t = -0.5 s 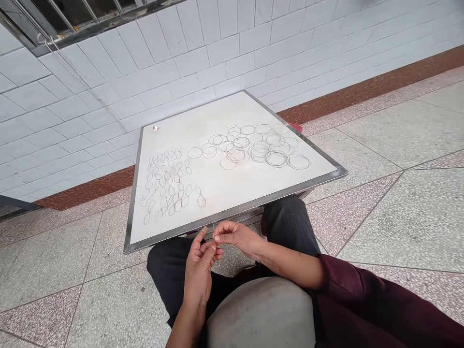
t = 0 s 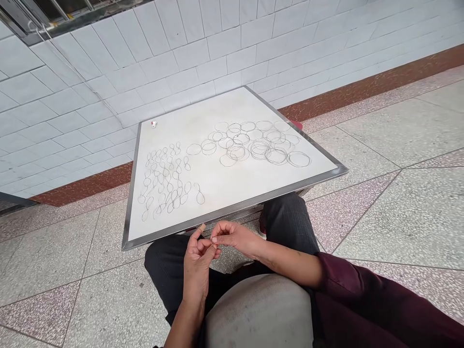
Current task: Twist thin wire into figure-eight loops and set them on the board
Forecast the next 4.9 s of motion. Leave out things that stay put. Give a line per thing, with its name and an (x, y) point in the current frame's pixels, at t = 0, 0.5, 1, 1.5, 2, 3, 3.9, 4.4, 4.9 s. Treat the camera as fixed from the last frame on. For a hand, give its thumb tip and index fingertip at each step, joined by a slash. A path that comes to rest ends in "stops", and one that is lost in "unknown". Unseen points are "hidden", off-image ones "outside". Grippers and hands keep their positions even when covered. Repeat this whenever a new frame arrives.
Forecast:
right hand: (211, 240)/(215, 240) (217, 244)/(215, 243) (215, 237)/(217, 237) (214, 238)/(216, 236) (212, 239)/(214, 238) (212, 239)/(214, 239) (213, 235)/(216, 234) stops

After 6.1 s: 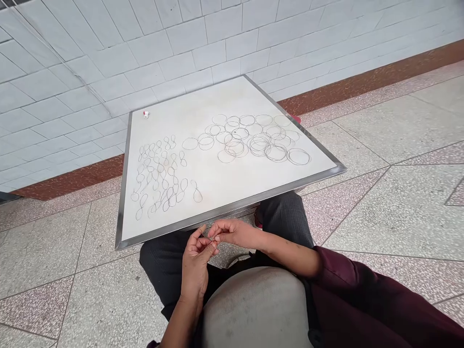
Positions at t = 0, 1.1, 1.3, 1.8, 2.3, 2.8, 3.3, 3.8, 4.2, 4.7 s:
left hand: (216, 241)/(206, 227) (210, 241)/(200, 226) (211, 241)/(200, 227) (214, 240)/(202, 225) (213, 238)/(198, 223) (213, 240)/(200, 222) (212, 240)/(198, 224) (215, 246)/(204, 226) (214, 241)/(201, 224) (214, 236)/(200, 221)

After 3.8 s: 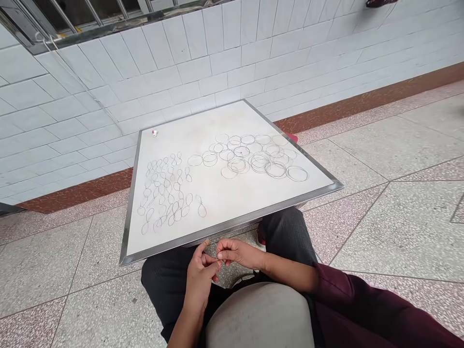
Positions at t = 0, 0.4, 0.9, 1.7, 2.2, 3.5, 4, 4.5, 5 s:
thin wire loop: (218, 258) (217, 256) (216, 248) (215, 246) (215, 248) (214, 250) (213, 255) stops
left hand: (221, 262)/(209, 241) (219, 256)/(206, 238) (219, 251)/(205, 235) (216, 251)/(210, 239) (217, 252)/(210, 238) (214, 252)/(208, 240) (213, 256)/(207, 241) (216, 259)/(210, 243) (212, 253)/(203, 241)
right hand: (217, 257)/(219, 258) (214, 254)/(219, 254) (213, 248)/(217, 247) (215, 246)/(218, 247) (215, 249)/(221, 250) (217, 254)/(215, 251) (214, 263)/(214, 257) (217, 266)/(214, 254) (215, 257)/(216, 258)

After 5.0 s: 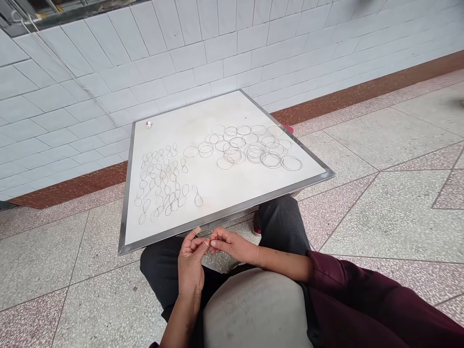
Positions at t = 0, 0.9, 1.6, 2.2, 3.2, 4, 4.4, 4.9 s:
right hand: (211, 243)/(212, 245) (209, 239)/(213, 243) (214, 242)/(217, 248) (213, 242)/(216, 248) (212, 240)/(217, 244) (211, 241)/(215, 245) (212, 244)/(207, 237) (212, 245)/(208, 242)

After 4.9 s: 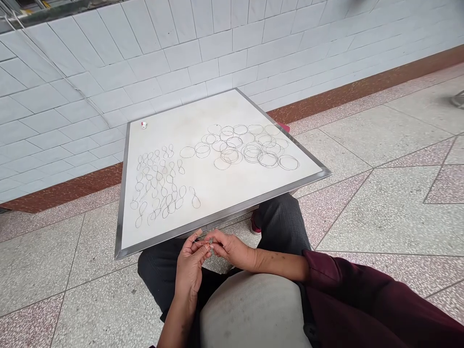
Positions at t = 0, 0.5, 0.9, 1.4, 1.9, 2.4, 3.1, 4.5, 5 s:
left hand: (209, 244)/(201, 232) (207, 243)/(200, 233) (208, 243)/(201, 234) (208, 244)/(203, 233) (205, 242)/(199, 231) (208, 240)/(200, 230) (210, 243)/(206, 232) (215, 234)/(211, 223) (211, 231)/(207, 217)
right hand: (210, 248)/(206, 244) (211, 246)/(207, 246) (211, 246)/(205, 244) (208, 248)/(205, 242) (206, 244)/(209, 247) (207, 243)/(211, 247) (210, 246)/(212, 253) (210, 243)/(216, 244) (209, 237)/(211, 242)

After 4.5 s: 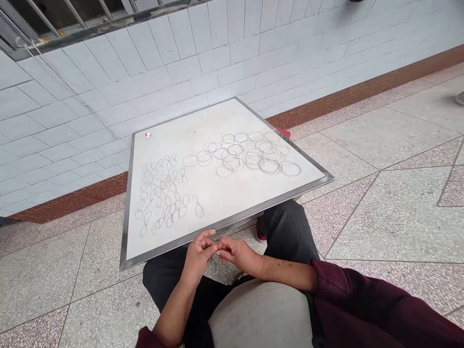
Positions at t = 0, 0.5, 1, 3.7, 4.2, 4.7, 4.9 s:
thin wire loop: (217, 247) (213, 243) (206, 218) (194, 180) (194, 182) (193, 182) (191, 180)
left hand: (219, 243)/(215, 231) (215, 240)/(211, 226) (198, 229)/(192, 218) unknown
right hand: (215, 252)/(220, 253) (214, 246)/(216, 251) (215, 224)/(213, 227) (198, 174)/(197, 180) (195, 181)/(196, 182) (196, 179)/(196, 182) (194, 178)/(194, 179)

